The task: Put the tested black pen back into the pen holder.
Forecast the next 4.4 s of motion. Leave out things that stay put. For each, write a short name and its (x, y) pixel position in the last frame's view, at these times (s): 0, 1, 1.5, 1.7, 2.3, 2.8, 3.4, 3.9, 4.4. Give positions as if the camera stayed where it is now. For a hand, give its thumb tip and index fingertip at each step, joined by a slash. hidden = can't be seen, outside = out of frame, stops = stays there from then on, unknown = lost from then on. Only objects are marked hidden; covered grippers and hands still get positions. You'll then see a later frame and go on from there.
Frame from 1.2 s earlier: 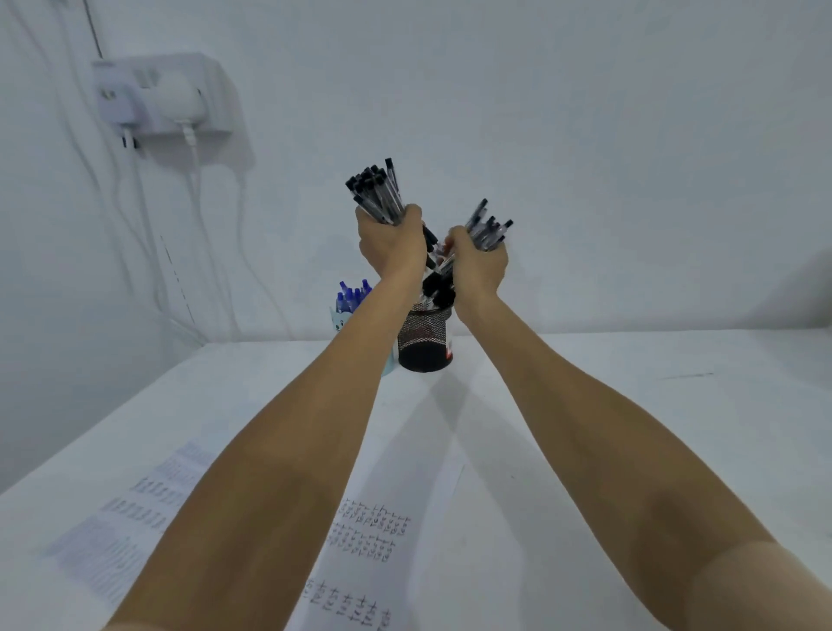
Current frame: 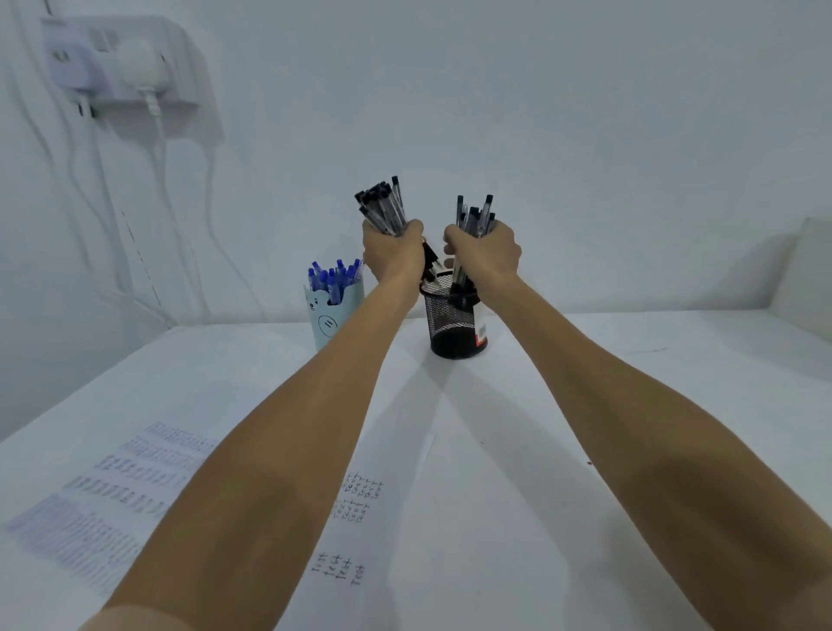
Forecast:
bunch of black pens: (394, 228) (448, 237) (454, 256) (454, 259) (458, 266) (413, 263) (397, 274) stops
bunch of black pens: (471, 241) (472, 248) (466, 259) (467, 262) (470, 266) (424, 262) (416, 271) stops
black mesh pen holder: (456, 324) (456, 324) (456, 324) (456, 324) (447, 331) (403, 322) (396, 340) stops
sheet of paper with handwriting: (214, 501) (214, 501) (214, 501) (214, 501) (214, 501) (214, 501) (214, 501) (284, 508) (374, 437)
left hand: (413, 230)/(398, 223) (473, 214)/(474, 239) (438, 239)/(460, 229) (435, 208)/(458, 205) (430, 224)/(451, 242) (381, 230)/(406, 243) (379, 249)/(402, 235) (284, 429)/(301, 426) (322, 448)/(328, 401)
right hand: (449, 234)/(453, 237) (486, 197)/(468, 239) (495, 228)/(467, 227) (500, 226)/(473, 230) (499, 244)/(462, 271) (455, 251)/(420, 279) (426, 272)/(427, 270) (306, 468)/(342, 454) (405, 415)/(436, 395)

